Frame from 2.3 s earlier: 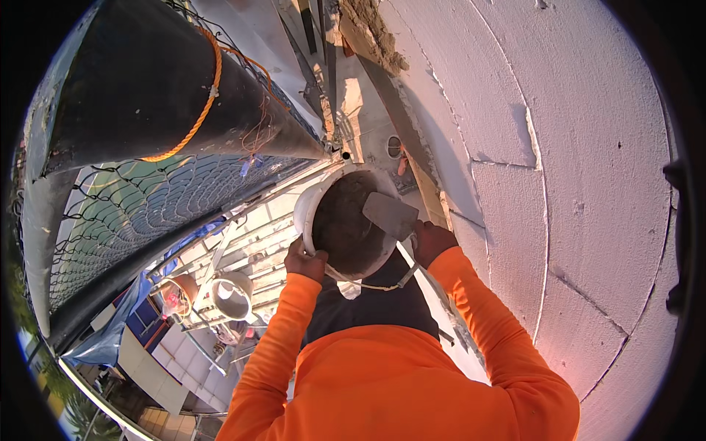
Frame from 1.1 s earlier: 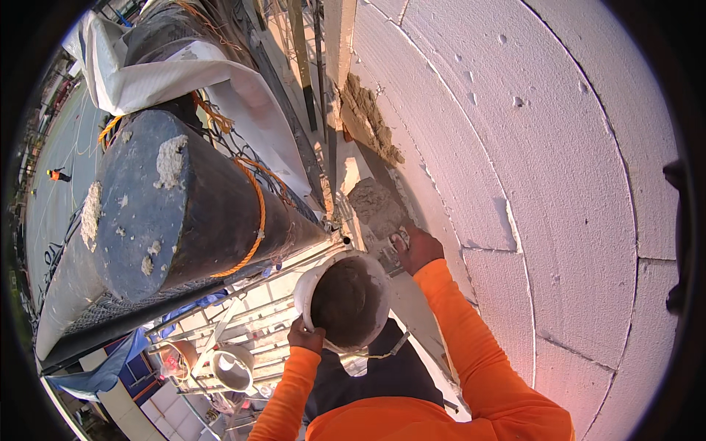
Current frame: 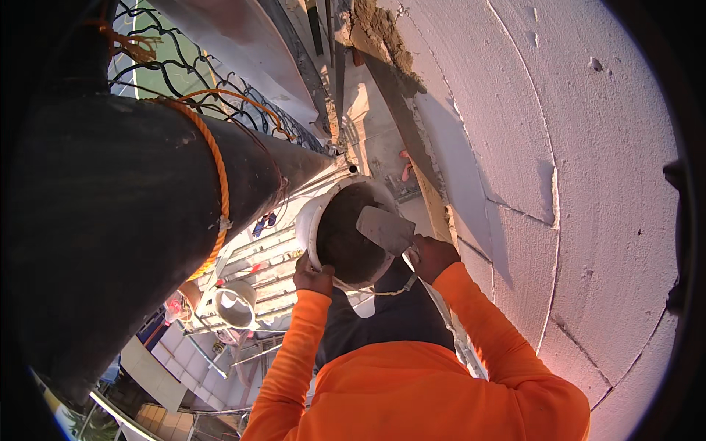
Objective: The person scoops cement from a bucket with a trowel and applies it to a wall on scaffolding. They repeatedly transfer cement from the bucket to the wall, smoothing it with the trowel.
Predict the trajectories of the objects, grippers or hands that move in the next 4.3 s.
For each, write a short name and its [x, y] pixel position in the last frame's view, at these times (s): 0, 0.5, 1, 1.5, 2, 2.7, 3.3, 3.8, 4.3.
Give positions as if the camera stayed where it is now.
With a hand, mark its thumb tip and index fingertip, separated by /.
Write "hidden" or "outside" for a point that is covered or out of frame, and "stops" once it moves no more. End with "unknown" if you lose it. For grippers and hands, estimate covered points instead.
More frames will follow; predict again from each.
trowel with wooden handle: [388, 230] [357, 232] [355, 237] [380, 232] [354, 250] [332, 81] [366, 250] [345, 277] [321, 277]
white bucket with little cement: [349, 232] [355, 235] [353, 239] [349, 238] [346, 253] [341, 246] [341, 245] [329, 260] [304, 267]
left hand: [326, 269]/[312, 251] [327, 274]/[318, 255] [327, 270]/[313, 252] [323, 268]/[313, 249] [319, 280]/[309, 259] [320, 275]/[309, 260] [315, 276]/[307, 265] [299, 273]/[295, 264] [275, 276]/[272, 275]
right hand: [411, 254]/[418, 243] [374, 258]/[384, 249] [372, 259]/[379, 249] [386, 258]/[387, 244] [376, 271]/[378, 262] [355, 86]/[360, 97] [383, 270]/[391, 260] [340, 323]/[351, 315] [308, 307]/[310, 301]

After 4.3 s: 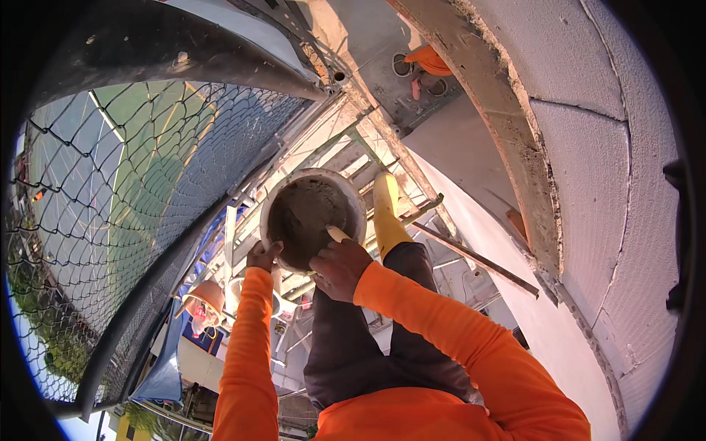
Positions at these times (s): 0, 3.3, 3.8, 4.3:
white bucket with little cement: [313, 220] [269, 240] stops
white bucket full of cement: hidden [440, 123] [448, 134] [443, 127]
right hand: [321, 280]/[322, 270] [452, 138]/[462, 133] [462, 135]/[463, 135] [467, 122]/[469, 131]

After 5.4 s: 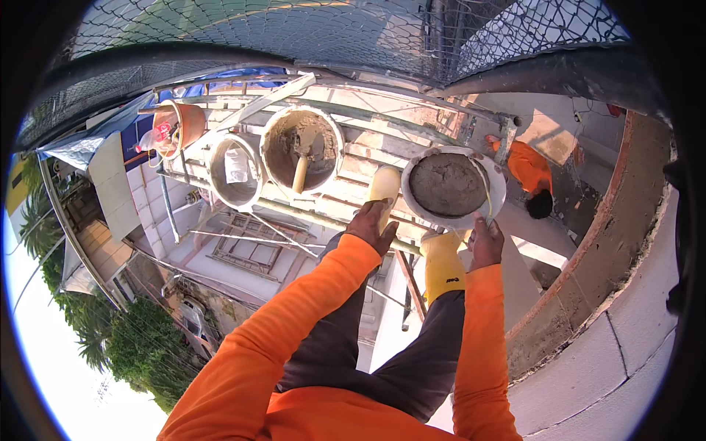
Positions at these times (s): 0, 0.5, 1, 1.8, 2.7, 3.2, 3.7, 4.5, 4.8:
white bucket full of cement: [451, 186] [430, 176] [430, 175] [439, 177] [459, 179] [448, 177] [441, 174] [206, 221] [200, 182]
bucket of water: [234, 171] [234, 171] [234, 171] [236, 166] [184, 196] [189, 185] stops
left hand: [392, 226]/[385, 202] [303, 281]/[292, 272] [293, 289]/[284, 283] [226, 167]/[225, 165] [174, 223]/[173, 222] [177, 208]/[176, 205] [208, 235]/[201, 221] [257, 291]/[256, 281] [258, 327]/[257, 321]
right hand: [477, 213]/[474, 221] [452, 198]/[459, 201] [448, 198]/[456, 190] [463, 208]/[468, 208] [474, 218]/[488, 210] [466, 215]/[468, 216] [471, 188]/[476, 200] [170, 259]/[187, 270] [169, 205]/[192, 188]

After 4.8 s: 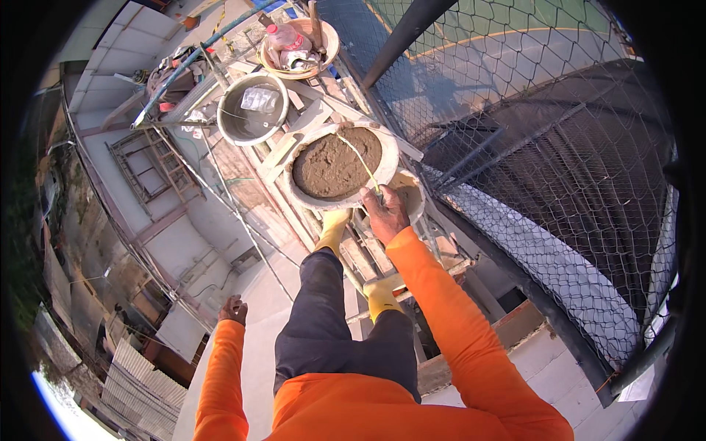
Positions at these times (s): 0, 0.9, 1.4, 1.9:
white bucket full of cement: [341, 165] [341, 145] stops
wooden plastering float: [293, 137] [296, 136] [270, 196] [312, 50]
left hand: [243, 305]/[237, 296] [287, 173]/[277, 156] [264, 229]/[255, 222] [274, 72]/[275, 57]
right hand: [362, 189]/[369, 187] [386, 143]/[384, 149] [382, 162]/[400, 144] [399, 226]/[412, 206]

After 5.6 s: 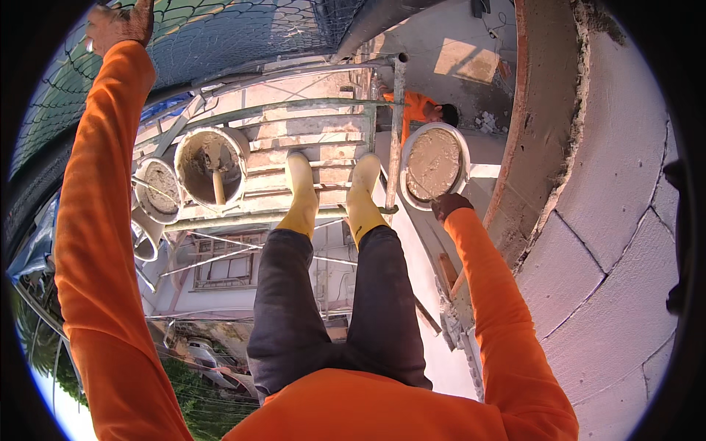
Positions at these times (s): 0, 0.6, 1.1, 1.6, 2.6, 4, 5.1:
white bucket full of wet cement: [434, 164] [319, 167] [189, 274] [185, 277] [175, 248] [172, 238] [172, 238]
right hand: [434, 204]/[441, 208] [337, 238]/[349, 225] [202, 325]/[203, 312] [259, 273]/[250, 256] [139, 187]/[153, 175] [319, 153]/[320, 140] [391, 174]/[419, 147]

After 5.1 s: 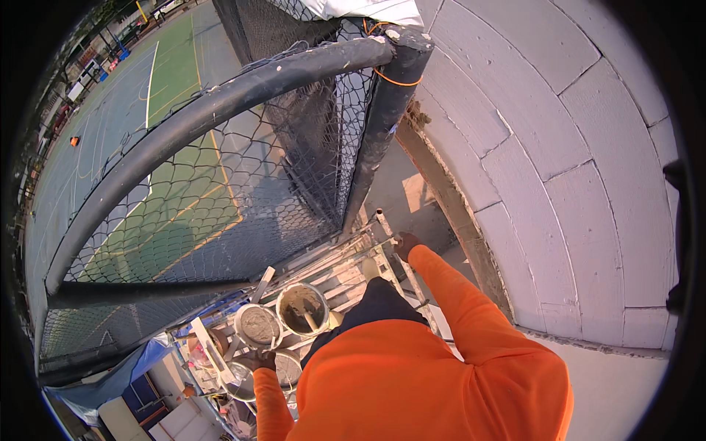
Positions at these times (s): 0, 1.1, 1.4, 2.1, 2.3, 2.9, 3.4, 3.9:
white tarp sheet: hidden [327, 32] [324, 34] [371, 4] [396, 22] [316, 11] [314, 34] hidden
left hand: [274, 352]/[259, 346] [297, 80]/[247, 56] [299, 83]/[247, 59] [336, 31]/outside [378, 8]/[399, 7] [336, 15]/[344, 1] [327, 40]/[317, 35] [356, 39]/[345, 36]
right hand: [392, 248]/[398, 236] [366, 124]/[356, 127] [378, 117]/[371, 119] [408, 72]/[393, 65] [408, 68]/[393, 61] [399, 94]/[383, 89] [395, 93]/[374, 93] [385, 95]/[371, 99]

